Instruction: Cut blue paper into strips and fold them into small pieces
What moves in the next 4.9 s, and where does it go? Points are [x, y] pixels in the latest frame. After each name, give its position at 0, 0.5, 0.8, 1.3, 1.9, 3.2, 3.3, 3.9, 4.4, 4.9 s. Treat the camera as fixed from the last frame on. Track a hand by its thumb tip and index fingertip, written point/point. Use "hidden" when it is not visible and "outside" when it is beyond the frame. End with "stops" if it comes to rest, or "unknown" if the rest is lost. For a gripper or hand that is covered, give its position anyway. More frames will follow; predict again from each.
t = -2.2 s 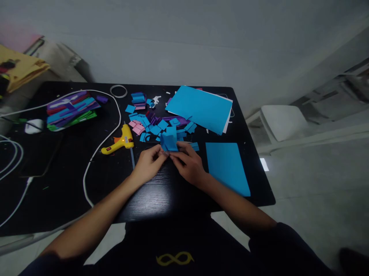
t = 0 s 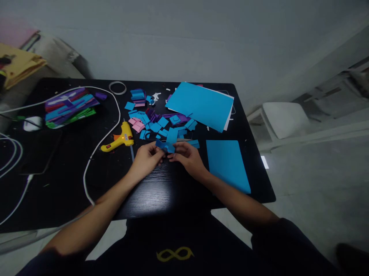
folded blue paper strip: [168, 144] [169, 145] [169, 145] [173, 144] [171, 144] [172, 146] [173, 150] [172, 145] [175, 145] [175, 146]
left hand: [166, 151]/[163, 155] [166, 151]/[162, 156] [165, 150]/[161, 156] [166, 150]/[162, 155] [167, 151]/[163, 144] [165, 152]/[170, 145] [162, 149]/[170, 147] [172, 150]/[165, 144] [173, 152]/[169, 147] [172, 150]/[169, 152]
right hand: [169, 155]/[172, 147] [168, 157]/[170, 149] [167, 158]/[169, 148] [169, 153]/[173, 148] [167, 156]/[170, 149] [177, 151]/[175, 145] [180, 151]/[175, 146] [173, 150]/[178, 141] [174, 149]/[176, 149] [174, 149]/[175, 149]

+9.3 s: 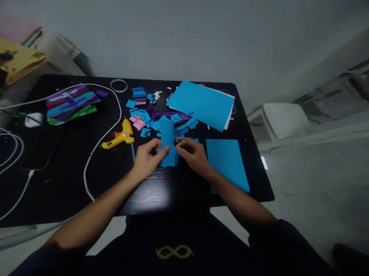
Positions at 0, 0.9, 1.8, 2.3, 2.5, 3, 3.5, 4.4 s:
folded blue paper strip: [168, 143] [173, 143] stops

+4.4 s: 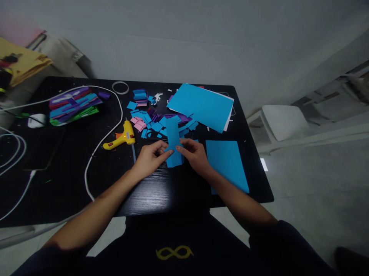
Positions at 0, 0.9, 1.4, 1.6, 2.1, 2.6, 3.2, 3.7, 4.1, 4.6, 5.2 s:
folded blue paper strip: [174, 143] [181, 136] [173, 143] [177, 153] [172, 153] [173, 148] [174, 150] [173, 148] [173, 148] [172, 148] [169, 143]
left hand: [173, 152]/[169, 153] [176, 161]/[174, 158] [172, 150]/[170, 148] [168, 149]/[170, 148] [164, 146]/[167, 148] [170, 145]/[166, 156] [171, 149]/[168, 159] [170, 152]/[168, 156] [174, 151]/[168, 155] [173, 149]/[167, 154] [168, 144]/[160, 150]
right hand: [176, 147]/[178, 146] [183, 139]/[185, 139] [174, 149]/[176, 146] [176, 148]/[176, 143] [174, 149]/[178, 138] [175, 147]/[183, 137] [175, 148]/[177, 141] [174, 148]/[180, 140] [175, 148]/[182, 140] [174, 149]/[180, 142] [172, 151]/[180, 147]

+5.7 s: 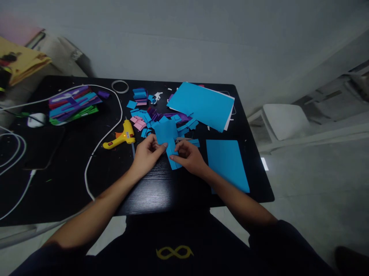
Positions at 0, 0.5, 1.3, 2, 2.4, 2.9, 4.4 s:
folded blue paper strip: [170, 143] [169, 143] [170, 151] [172, 153] stops
left hand: [167, 144]/[161, 146] [166, 145]/[155, 128] [167, 148]/[169, 145] [171, 152]/[171, 150] [173, 155]/[174, 152] [174, 154]/[173, 152] [171, 152]/[171, 149]
right hand: [168, 158]/[177, 152] [172, 154]/[176, 151] [174, 148]/[179, 146] [174, 150]/[175, 145] stops

